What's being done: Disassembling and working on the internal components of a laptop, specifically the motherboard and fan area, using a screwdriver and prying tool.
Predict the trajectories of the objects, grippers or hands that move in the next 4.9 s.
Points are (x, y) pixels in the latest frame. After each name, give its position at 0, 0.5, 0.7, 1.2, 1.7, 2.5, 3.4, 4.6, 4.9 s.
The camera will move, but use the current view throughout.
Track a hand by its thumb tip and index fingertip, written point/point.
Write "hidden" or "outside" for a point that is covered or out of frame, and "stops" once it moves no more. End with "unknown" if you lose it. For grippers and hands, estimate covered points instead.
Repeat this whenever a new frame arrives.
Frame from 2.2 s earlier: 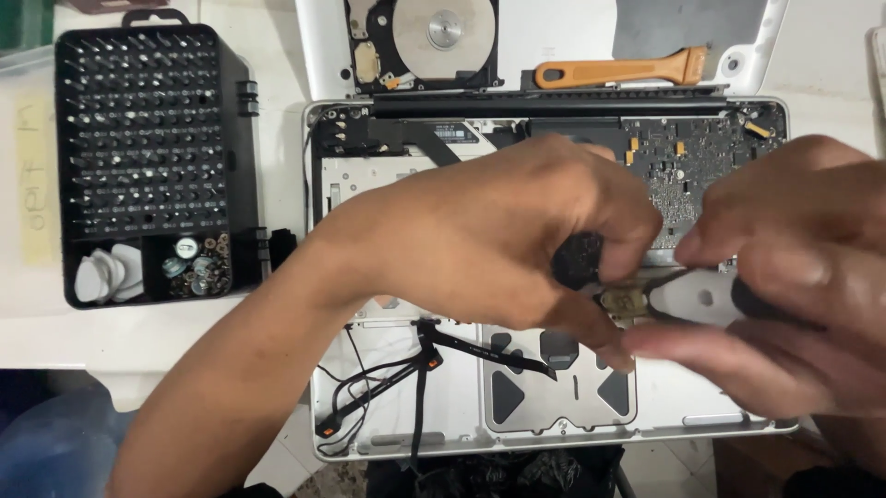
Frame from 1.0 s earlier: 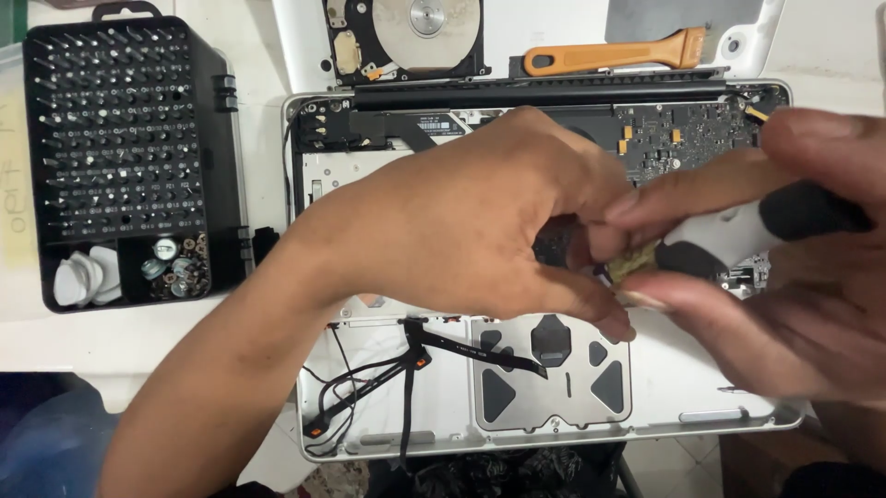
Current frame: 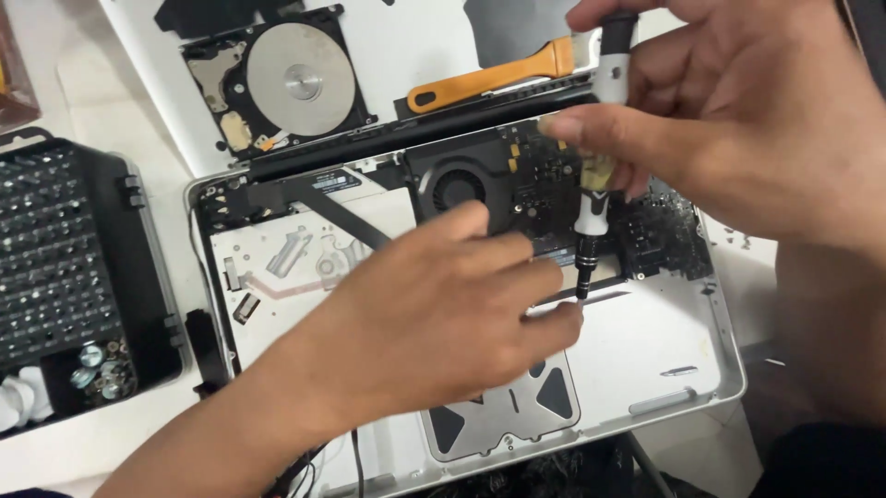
white and black precision screwdriver: (599, 152) (581, 181) (575, 181) (571, 182) (597, 144) (626, 206) (612, 276) (608, 309) (604, 326)
left hand: (516, 292)/(526, 320) (555, 313)/(561, 338) (547, 317)/(542, 346) (530, 344)/(568, 344) (516, 262)/(459, 304) (474, 224)/(474, 165) (483, 298)/(489, 161) (485, 294)/(488, 162) (491, 268)/(485, 166)
right hand: (546, 134)/(566, 44) (528, 159)/(547, 79) (527, 166)/(541, 82) (521, 158)/(540, 68) (538, 140)/(632, 108) (604, 282)/(625, 225) (556, 324)/(578, 265) (568, 366)/(560, 271) (635, 348)/(559, 301)

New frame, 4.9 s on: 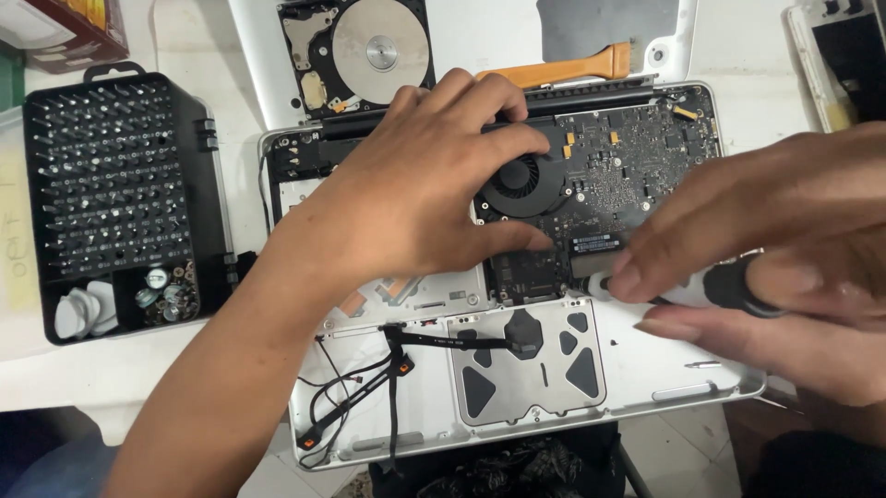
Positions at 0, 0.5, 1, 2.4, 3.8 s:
white and black precision screwdriver: (671, 286) (666, 269) (659, 274) (650, 257) (654, 279)
left hand: (542, 247)/(546, 153) (592, 307)/(612, 292) (610, 314)/(583, 280) (591, 318)/(600, 280) (580, 315)/(563, 294)
right hand: (708, 299)/(623, 268) (676, 284)/(627, 268) (644, 349)/(749, 248) (649, 281)/(678, 231) (704, 292)/(697, 264)

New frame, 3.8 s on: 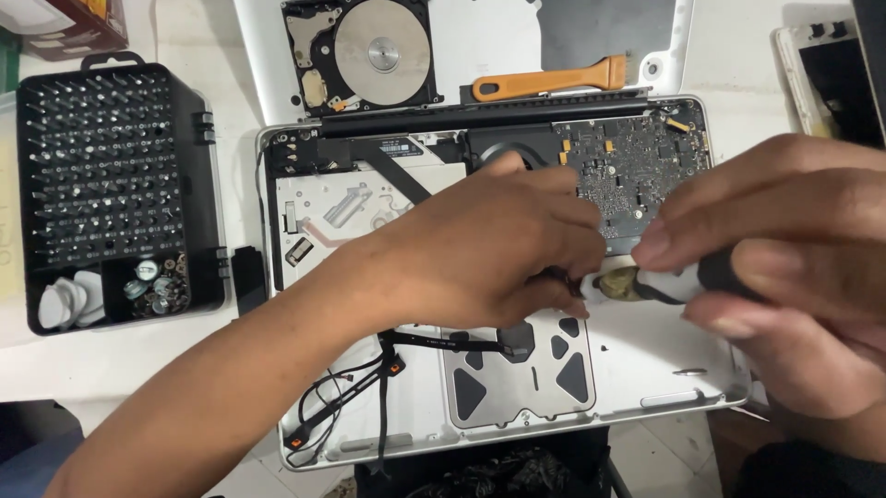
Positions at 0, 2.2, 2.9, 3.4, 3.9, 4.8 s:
white and black precision screwdriver: (656, 282) (698, 275) (710, 260) (712, 261) (712, 258) (705, 240)
left hand: (579, 319)/(563, 298) (536, 196)/(579, 186) (539, 186)/(550, 148) (541, 187)/(547, 154) stops
right hand: (705, 295)/(699, 268) (742, 199)/(736, 187) (749, 261)/(717, 251) (718, 268)/(711, 254) (752, 288)/(709, 241) (679, 223)/(692, 252)

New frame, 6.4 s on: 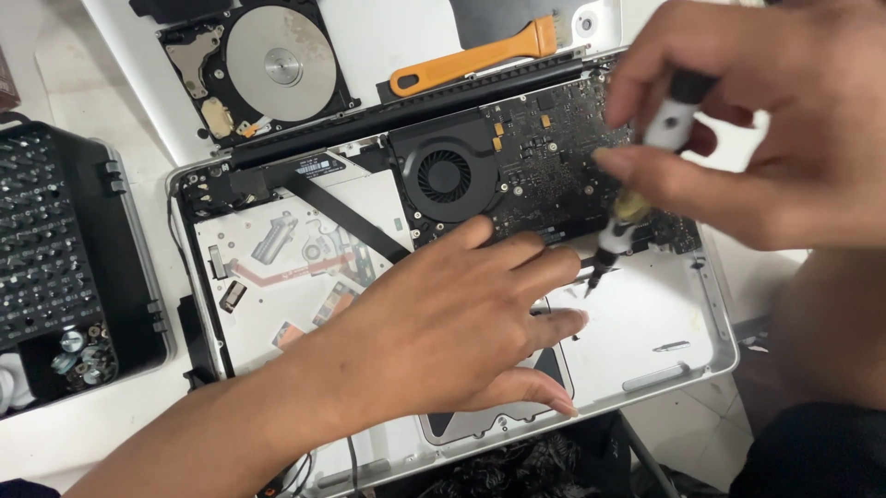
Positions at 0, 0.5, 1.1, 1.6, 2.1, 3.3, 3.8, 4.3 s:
white and black precision screwdriver: (642, 187) (776, 194) (806, 201) (796, 212) (778, 230) (823, 206) (797, 232) (803, 216)
left hand: (566, 412)/(575, 320) (568, 361)/(566, 285) (481, 246)/(476, 163) (479, 243)/(473, 166) stops
right hand: (608, 156)/(623, 118) (811, 151)/(797, 162) (830, 166)/(796, 175) (792, 179)/(848, 167) (768, 190)/(802, 179) (799, 202)/(801, 215) (812, 226)/(816, 183) (789, 222)/(806, 168)

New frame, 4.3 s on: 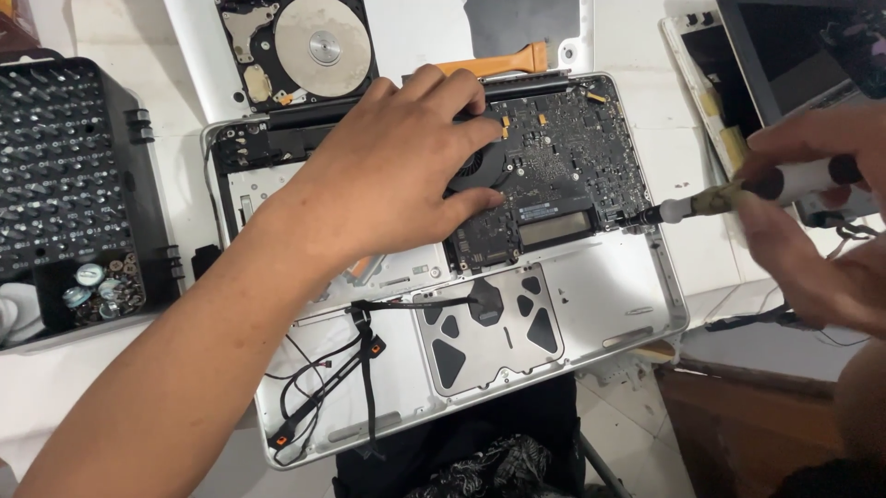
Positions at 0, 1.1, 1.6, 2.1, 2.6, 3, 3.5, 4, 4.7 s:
white and black precision screwdriver: (741, 194) (748, 202) (753, 197) (750, 197) (758, 193) (751, 227) (697, 217) stops
left hand: (497, 203)/(493, 141) (498, 206)/(495, 141) (498, 206)/(496, 141) (498, 206)/(496, 141) (500, 205)/(496, 138) (578, 335)/(591, 305) (554, 376)/(519, 339) (549, 370)/(515, 333) (564, 357)/(522, 322)
right hand: (732, 197)/(740, 159) (727, 221)/(767, 162) (756, 192)/(747, 192) (733, 198)/(739, 183) (768, 197)/(757, 175) (757, 216)/(772, 157) (692, 202)/(710, 150) (693, 198)/(708, 151) (702, 200)/(723, 149)

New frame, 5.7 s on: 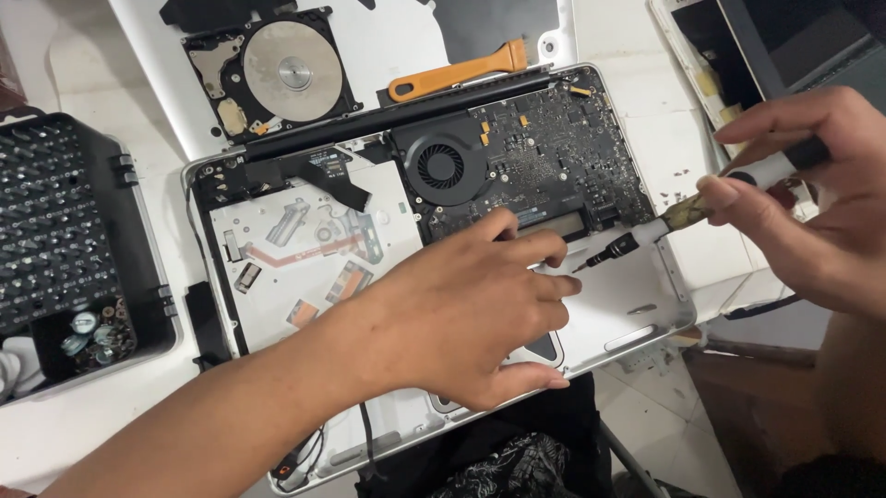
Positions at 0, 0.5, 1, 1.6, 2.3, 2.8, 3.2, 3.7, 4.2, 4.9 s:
white and black precision screwdriver: (703, 205) (779, 196) (799, 191) (785, 156) (707, 126) (584, 146) (596, 150) (595, 154) (604, 155) (595, 175)
left hand: (564, 386)/(524, 333) (558, 379)/(533, 332) (533, 267)/(527, 234) (511, 297)/(513, 153) stops
right hand: (705, 183)/(737, 126) (831, 170)/(799, 193) (829, 160)/(850, 160) (819, 112)/(838, 117) (710, 86)/(733, 60) (545, 138)/(562, 139) (571, 131)/(596, 152) (568, 135)/(597, 159) (570, 129)/(612, 156) (564, 192)/(583, 150)

